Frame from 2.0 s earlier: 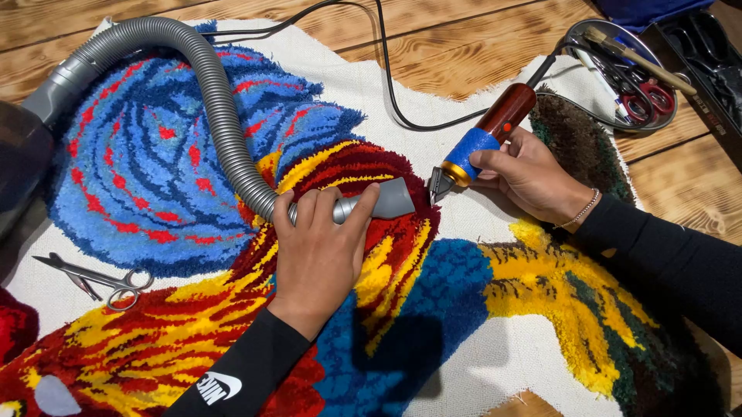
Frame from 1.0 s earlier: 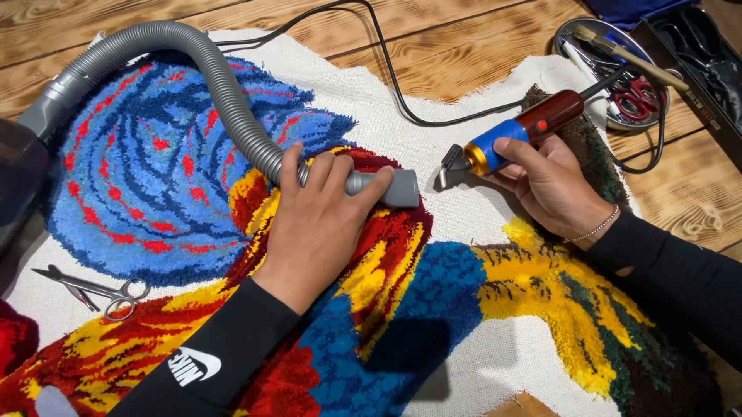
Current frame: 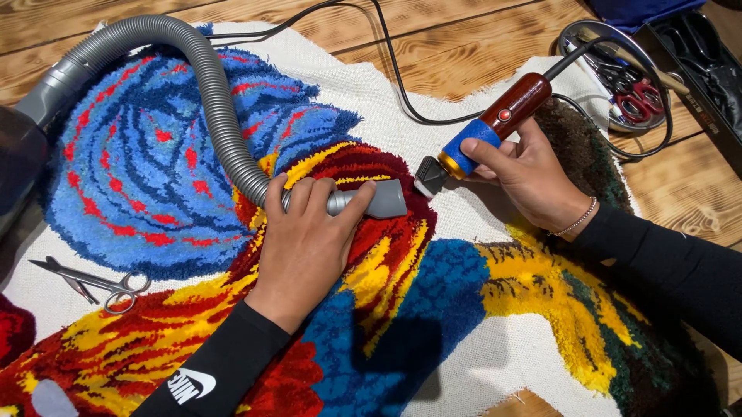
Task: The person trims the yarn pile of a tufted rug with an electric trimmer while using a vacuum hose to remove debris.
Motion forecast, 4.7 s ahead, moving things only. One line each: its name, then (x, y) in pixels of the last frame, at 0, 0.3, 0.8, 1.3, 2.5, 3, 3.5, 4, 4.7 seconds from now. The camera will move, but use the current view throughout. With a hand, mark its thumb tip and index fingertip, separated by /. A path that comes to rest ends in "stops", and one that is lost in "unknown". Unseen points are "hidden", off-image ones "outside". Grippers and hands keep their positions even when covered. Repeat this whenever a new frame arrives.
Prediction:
red electric trimmer with blue tape: (485, 131) (478, 132) (480, 132) (477, 140) (490, 147) (485, 151) (488, 140) (482, 145) (478, 144)
grey ribbed vacuum hose with nozzle: (223, 120) (220, 123) (219, 123) (218, 124) (216, 128) (215, 127) (215, 128) (213, 129) (207, 131)
left hand: (352, 219)/(369, 182) (351, 220)/(370, 183) (349, 223)/(367, 185) (351, 224)/(367, 186) (357, 234)/(370, 195) (357, 234)/(368, 197) (355, 235)/(366, 195) (353, 236)/(364, 197) (347, 235)/(354, 196)
right hand: (472, 144)/(486, 121) (464, 148)/(478, 121) (470, 145)/(483, 116) (464, 153)/(476, 128) (474, 157)/(494, 139) (467, 164)/(486, 146) (473, 154)/(491, 133) (467, 159)/(481, 136) (462, 162)/(478, 133)

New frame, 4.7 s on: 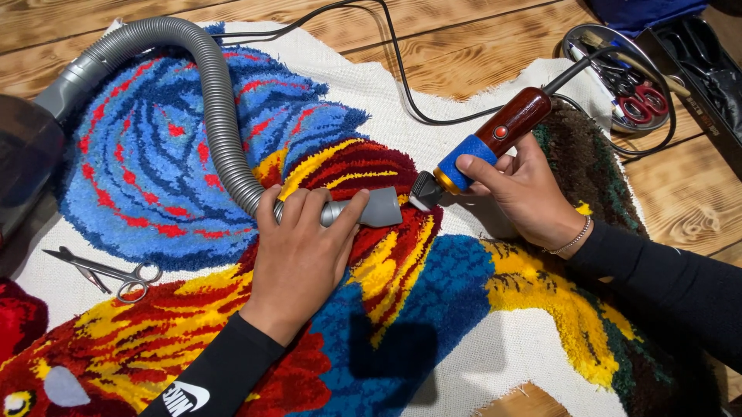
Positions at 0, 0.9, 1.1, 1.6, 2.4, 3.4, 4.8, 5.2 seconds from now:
red electric trimmer with blue tape: (483, 142) (477, 148) (479, 143) (473, 150) (476, 153) (475, 156) (478, 163) (475, 172)
grey ribbed vacuum hose with nozzle: (221, 125) (217, 128) (215, 128) (214, 129) (214, 130) (217, 134) (217, 147) (216, 148)
left hand: (355, 229)/(363, 191) (346, 233)/(355, 193) (346, 233)/(353, 193) (344, 232)/(351, 193) (345, 234)/(352, 194) (348, 239)/(355, 199) (345, 260)/(356, 220) (343, 260)/(356, 221)
right hand: (468, 159)/(483, 132) (456, 170)/(476, 133) (459, 164)/(480, 127) (453, 174)/(472, 135) (458, 176)/(477, 138) (460, 177)/(469, 148) (464, 178)/(478, 152) (461, 188)/(474, 163)

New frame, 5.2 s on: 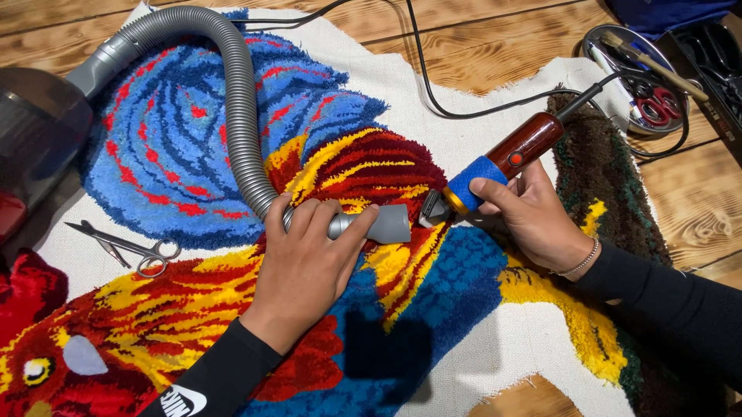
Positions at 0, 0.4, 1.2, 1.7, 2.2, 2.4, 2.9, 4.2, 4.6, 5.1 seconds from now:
red electric trimmer with blue tape: (492, 167) (498, 161) (501, 164) (492, 179) (545, 132) (573, 123) (565, 123) (521, 152) (516, 151) (521, 145)
grey ribbed vacuum hose with nozzle: (241, 130) (239, 130) (236, 129) (236, 132) (265, 117) (279, 96) (256, 118) (269, 97) stops
left hand: (358, 247)/(374, 208) (357, 248)/(372, 209) (354, 247)/(370, 209) (351, 248)/(366, 211) (385, 237)/(404, 200) (403, 205)/(421, 168) (375, 245)/(396, 207) (393, 199)/(407, 162) stops
right hand: (477, 181)/(490, 158) (483, 177)/(505, 158) (483, 182)/(504, 160) (476, 195)/(490, 169) (531, 130)/(519, 137) (575, 105)/(557, 130) (539, 142)/(550, 148) (493, 157)/(507, 153) (489, 158)/(501, 153) (495, 151)/(504, 149)

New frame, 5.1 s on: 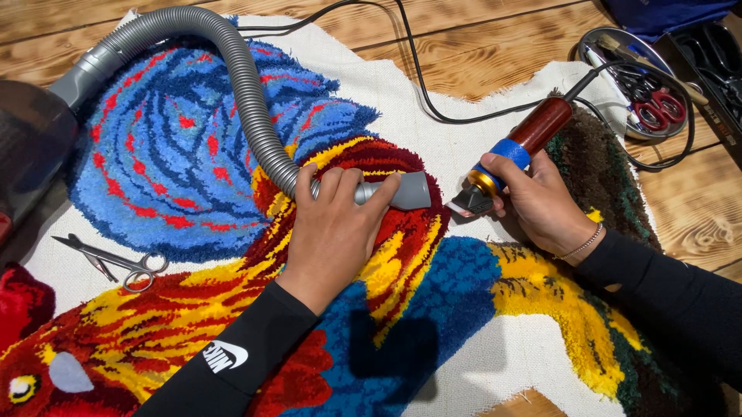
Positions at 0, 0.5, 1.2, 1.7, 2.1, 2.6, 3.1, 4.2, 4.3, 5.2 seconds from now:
red electric trimmer with blue tape: (515, 152) (506, 154) (504, 152) (503, 145) (493, 145) (487, 144) (485, 143) (473, 143) stops
right hand: (488, 158)/(498, 156) (478, 162)/(488, 157) (475, 162)/(484, 158) (474, 159)/(487, 148) (465, 161)/(476, 146) (462, 167)/(471, 142) (459, 166)/(469, 139) (450, 172)/(456, 141) stops

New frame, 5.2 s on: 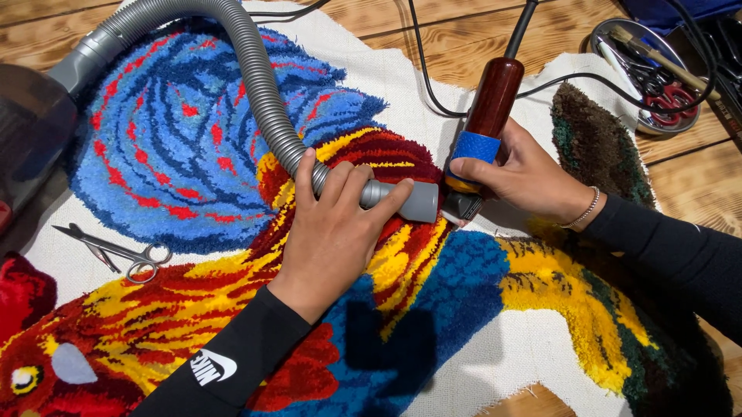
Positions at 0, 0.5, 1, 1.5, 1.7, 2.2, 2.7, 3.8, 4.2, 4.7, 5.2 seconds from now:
red electric trimmer with blue tape: (480, 137) (482, 132) (471, 140) (473, 143) (467, 151) (463, 166) (518, 133) (503, 140) (495, 148) (488, 145) (484, 144)
grey ribbed vacuum hose with nozzle: (263, 97) (262, 98) (259, 100) (256, 100) (257, 100) (252, 104) (281, 102) (262, 102) stops
left hand: (384, 216)/(407, 180) (377, 216)/(403, 181) (376, 216)/(403, 180) (372, 214)/(398, 181) (373, 212)/(399, 179) (365, 218)/(392, 185) (392, 218)/(423, 185) (371, 217)/(401, 182) stops
right hand: (456, 166)/(464, 131) (458, 165)/(462, 130) (450, 178)/(450, 139) (450, 183)/(449, 135) (447, 190)/(444, 143) (444, 203)/(437, 156) (491, 165)/(498, 127) (483, 174)/(482, 140) (477, 186)/(472, 155) (470, 183)/(468, 151) (466, 184)/(467, 150)

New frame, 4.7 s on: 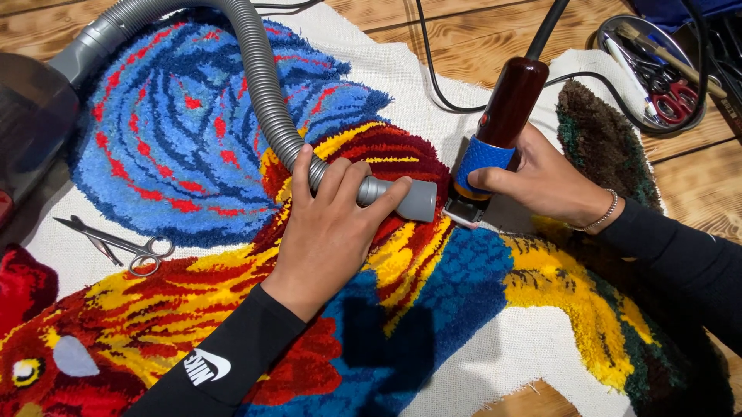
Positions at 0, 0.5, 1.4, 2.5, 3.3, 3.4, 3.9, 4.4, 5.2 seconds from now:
red electric trimmer with blue tape: (494, 141) (489, 140) (479, 160) (488, 160) (471, 178) (484, 167) (481, 176) (486, 174) (469, 195)
grey ribbed vacuum hose with nozzle: (265, 97) (265, 99) (264, 100) (267, 110) (266, 113) (266, 114) (263, 115) (260, 116) (259, 124)
left hand: (374, 212)/(405, 177) (373, 211)/(404, 177) (372, 215)/(403, 183) (366, 234)/(397, 207) (363, 235)/(394, 206) (363, 234)/(395, 208) (362, 234)/(392, 207) (360, 236)/(390, 208) (355, 236)/(387, 207)
right hand: (474, 179)/(473, 147) (471, 180)/(472, 146) (461, 196)/(454, 164) (463, 187)/(468, 153) (450, 208)/(453, 173) (457, 200)/(460, 163) (455, 211)/(456, 178) (459, 208)/(463, 172) (443, 229)/(444, 187)

